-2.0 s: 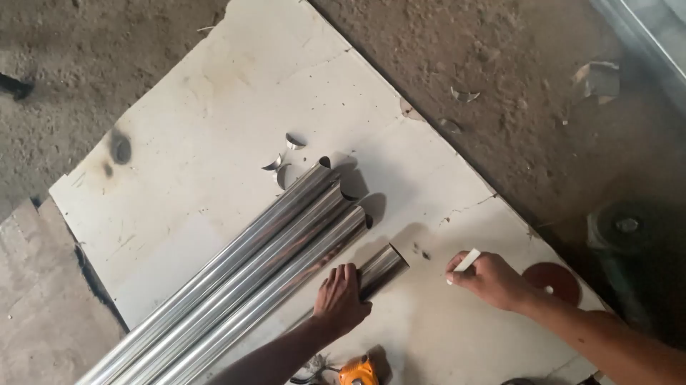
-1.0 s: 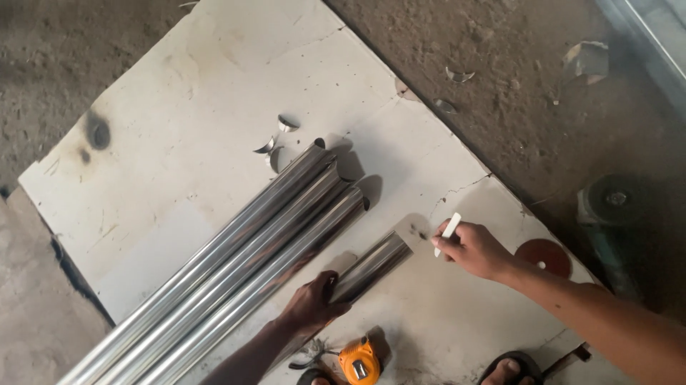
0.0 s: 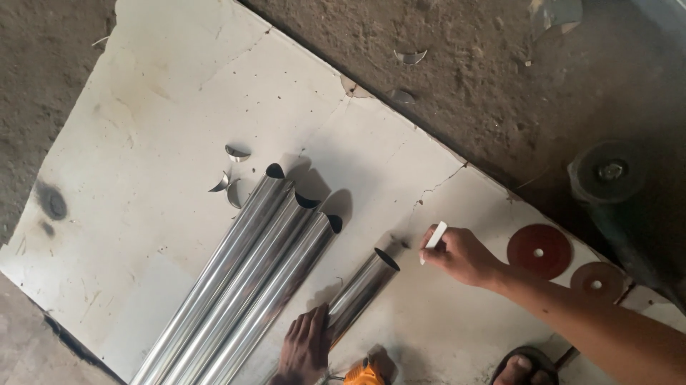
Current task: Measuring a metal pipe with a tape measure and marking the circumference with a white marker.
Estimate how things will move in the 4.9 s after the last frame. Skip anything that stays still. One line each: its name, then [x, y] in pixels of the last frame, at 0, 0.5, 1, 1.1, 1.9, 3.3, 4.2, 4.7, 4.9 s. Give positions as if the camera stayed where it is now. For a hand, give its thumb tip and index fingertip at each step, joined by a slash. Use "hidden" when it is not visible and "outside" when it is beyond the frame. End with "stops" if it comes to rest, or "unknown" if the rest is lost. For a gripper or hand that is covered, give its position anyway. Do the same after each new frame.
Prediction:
white marker: [434, 238] [447, 239] [482, 257] [498, 277] [445, 319] [420, 315] [424, 313] [406, 294] [405, 288]
left hand: [331, 329]/[326, 304] [347, 329]/[322, 299] stops
right hand: [421, 254]/[426, 261] [434, 253]/[439, 260] [465, 273]/[474, 282] [478, 289]/[481, 292] [422, 307]/[423, 308] [401, 297]/[409, 295] [406, 297]/[405, 298] [387, 279]/[393, 274] [383, 275]/[390, 272]

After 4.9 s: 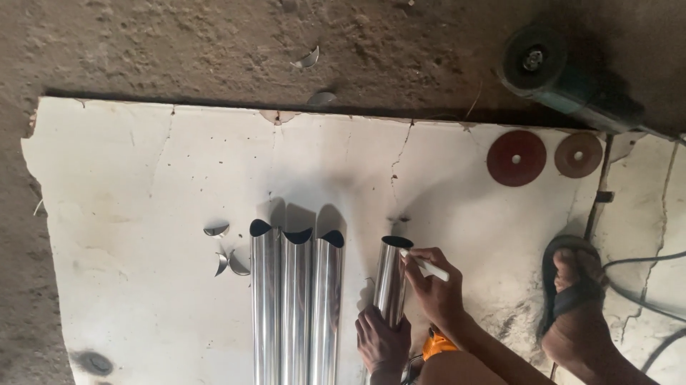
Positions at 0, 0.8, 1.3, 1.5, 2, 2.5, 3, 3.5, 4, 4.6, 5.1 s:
white marker: [427, 265] [422, 262] [412, 288] [434, 285] [482, 261] [484, 260] [489, 257] [487, 258] [482, 259] [443, 260] [436, 261]
left hand: [403, 318]/[375, 309] [401, 319]/[373, 305] [400, 315]/[376, 309] [402, 318]/[378, 309] [409, 312]/[376, 308] [401, 321]/[362, 297] [398, 323]/[362, 298] [411, 312]/[381, 311] stops
right hand: [403, 265]/[406, 259] [400, 260]/[405, 256] [402, 305]/[399, 306] [419, 296]/[420, 301] [468, 261]/[467, 258] [470, 261]/[466, 270] [472, 262]/[466, 271] [471, 262]/[466, 264] [469, 263]/[465, 269] [421, 262]/[424, 255] [416, 262]/[418, 258]

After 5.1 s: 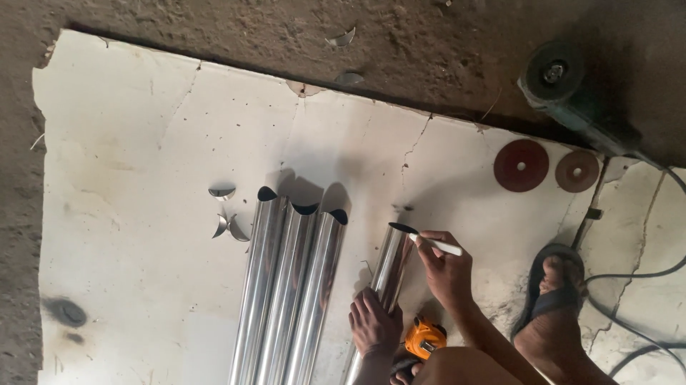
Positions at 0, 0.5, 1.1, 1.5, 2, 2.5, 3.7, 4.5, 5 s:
white marker: [437, 245] [436, 243] [437, 256] [437, 244] [433, 239] [465, 235] [422, 207] [420, 210] [417, 211]
right hand: [418, 243]/[420, 240] [416, 243]/[415, 242] [417, 257]/[417, 257] [417, 243]/[418, 244] [417, 236]/[416, 252] [446, 238]/[441, 238] [413, 217]/[409, 217] [407, 217]/[409, 221] [408, 218]/[406, 218]

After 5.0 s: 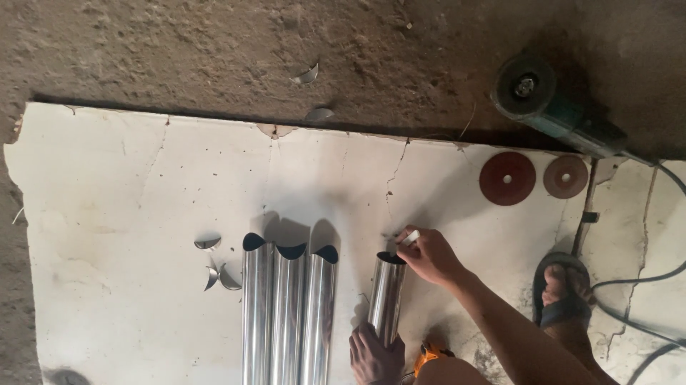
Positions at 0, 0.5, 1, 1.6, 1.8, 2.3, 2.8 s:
right hand: [400, 250]/[398, 249] [400, 247]/[418, 268] [404, 243]/[420, 261] [400, 248]/[400, 248] [399, 247]/[420, 265] [402, 246]/[411, 262] [406, 243]/[424, 254]

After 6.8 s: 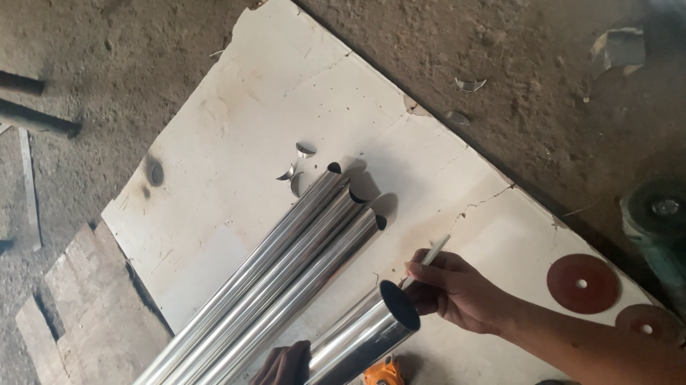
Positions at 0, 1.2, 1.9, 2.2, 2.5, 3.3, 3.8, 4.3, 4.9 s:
steel pipe with a straight-cut end: hidden [339, 341] [329, 319] [357, 307] [369, 303] [367, 311] [336, 335] [342, 311] [368, 333]
white marker: [428, 260] [421, 255] [470, 261] [494, 278] [492, 302] [473, 254] [482, 262] [477, 264] [477, 254]
right hand: [412, 265]/[416, 270] [400, 268]/[404, 279] [445, 270]/[452, 286] [475, 287]/[498, 300] [479, 315]/[501, 323] [471, 273]/[482, 275] [481, 281]/[491, 284] [478, 283]/[487, 286] [478, 274]/[487, 275]

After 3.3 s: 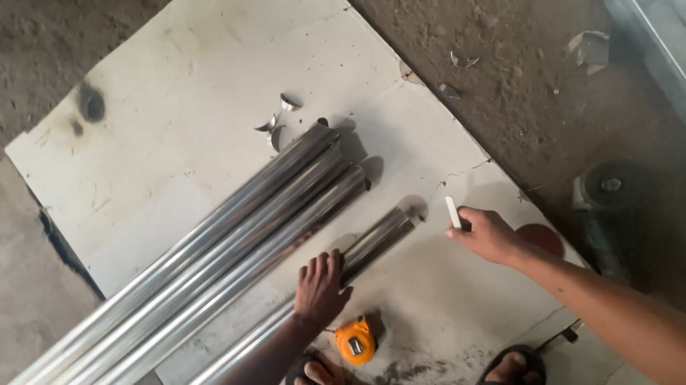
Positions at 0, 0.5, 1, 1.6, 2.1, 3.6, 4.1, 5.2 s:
steel pipe with a straight-cut end: [341, 269] [308, 292] [316, 268] [339, 292] [335, 286] [315, 306] stops
white marker: [453, 214] [461, 221] [457, 222] [455, 215] [454, 215] [401, 261] [416, 209] [442, 223]
orange tape measure: [355, 341] [355, 341] [355, 341] [355, 341] [355, 341] [360, 315] [297, 336] [309, 337]
left hand: [352, 291]/[337, 252] [385, 369]/[384, 323] [332, 284]/[314, 255] [340, 314]/[330, 288] [336, 303]/[326, 284] [380, 322]/[372, 289] [310, 297]/[306, 306] [307, 308]/[308, 308]
right hand: [450, 231]/[459, 234] [458, 239]/[467, 242] [457, 240]/[464, 244] [455, 233]/[462, 235] [454, 233]/[462, 235] [393, 290]/[402, 287] [405, 219]/[406, 223] [422, 213]/[424, 228]

